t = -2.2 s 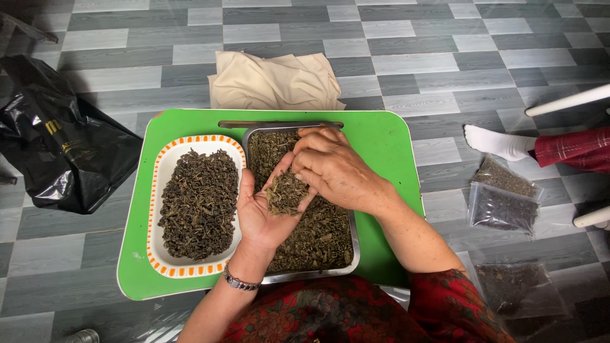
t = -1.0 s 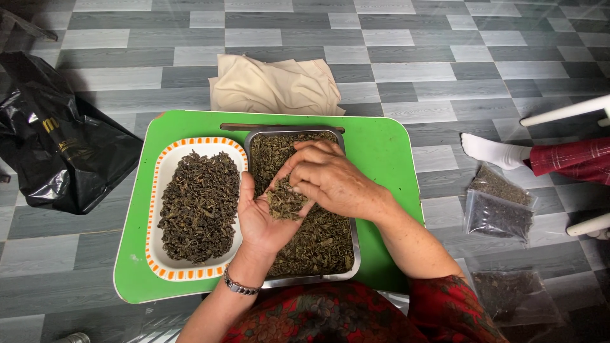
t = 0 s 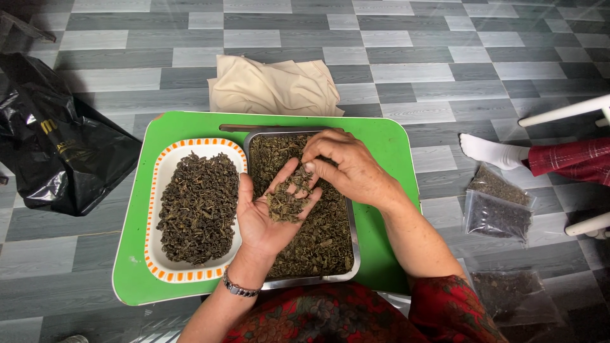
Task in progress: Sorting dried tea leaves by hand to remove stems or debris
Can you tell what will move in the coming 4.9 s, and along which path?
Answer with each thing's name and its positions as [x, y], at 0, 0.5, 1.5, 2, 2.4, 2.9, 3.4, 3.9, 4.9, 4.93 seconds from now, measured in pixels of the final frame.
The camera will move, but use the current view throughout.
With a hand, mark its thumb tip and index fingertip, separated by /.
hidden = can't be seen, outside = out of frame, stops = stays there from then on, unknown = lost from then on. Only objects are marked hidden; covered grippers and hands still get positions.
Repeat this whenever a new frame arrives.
left hand: [241, 174]/[294, 161] [239, 176]/[290, 162] [240, 177]/[289, 161] [239, 174]/[291, 160] [239, 171]/[296, 158] [244, 171]/[299, 159] [246, 174]/[291, 162] [249, 178]/[291, 166] [252, 178]/[288, 173] [251, 177]/[289, 172]
right hand: [305, 162]/[302, 163] [319, 140]/[302, 138] [306, 179]/[296, 172] [288, 197]/[283, 204] [292, 205]/[292, 208] [284, 204]/[279, 209] [301, 178]/[297, 175] [294, 194]/[286, 203] stops

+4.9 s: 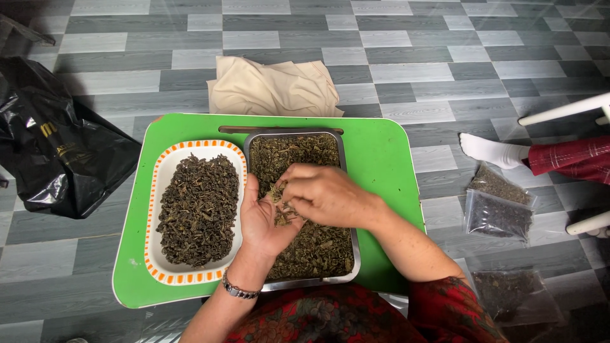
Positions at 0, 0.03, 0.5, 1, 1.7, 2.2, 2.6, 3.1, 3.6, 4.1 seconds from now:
left hand: [250, 180]/[287, 174] [250, 179]/[287, 173] [270, 177]/[286, 184] [248, 178]/[268, 186] [244, 178]/[287, 161] [243, 178]/[287, 163] [241, 178]/[289, 160] [242, 180]/[288, 160] [241, 183]/[284, 164] [248, 181]/[284, 163]
right hand: [292, 197]/[286, 204] [292, 195]/[286, 201] [281, 184]/[276, 183] [256, 191]/[252, 194] [297, 211]/[299, 214] [302, 206]/[308, 207] [300, 206]/[306, 204] [303, 203]/[306, 204] [303, 196]/[305, 201] [300, 184]/[295, 185]

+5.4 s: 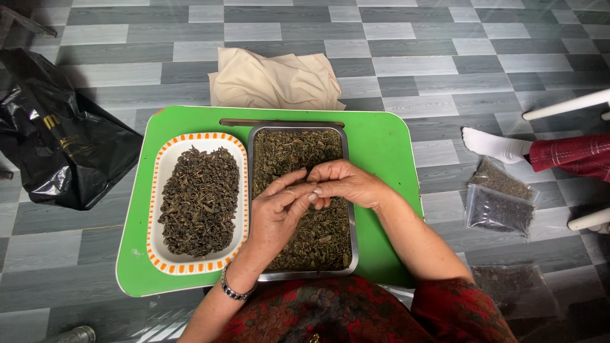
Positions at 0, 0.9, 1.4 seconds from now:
left hand: [314, 195]/[317, 184] [257, 192]/[260, 192] [421, 240]/[423, 234]
right hand: [312, 191]/[311, 192] [333, 163]/[328, 165] [315, 130]/[309, 130]

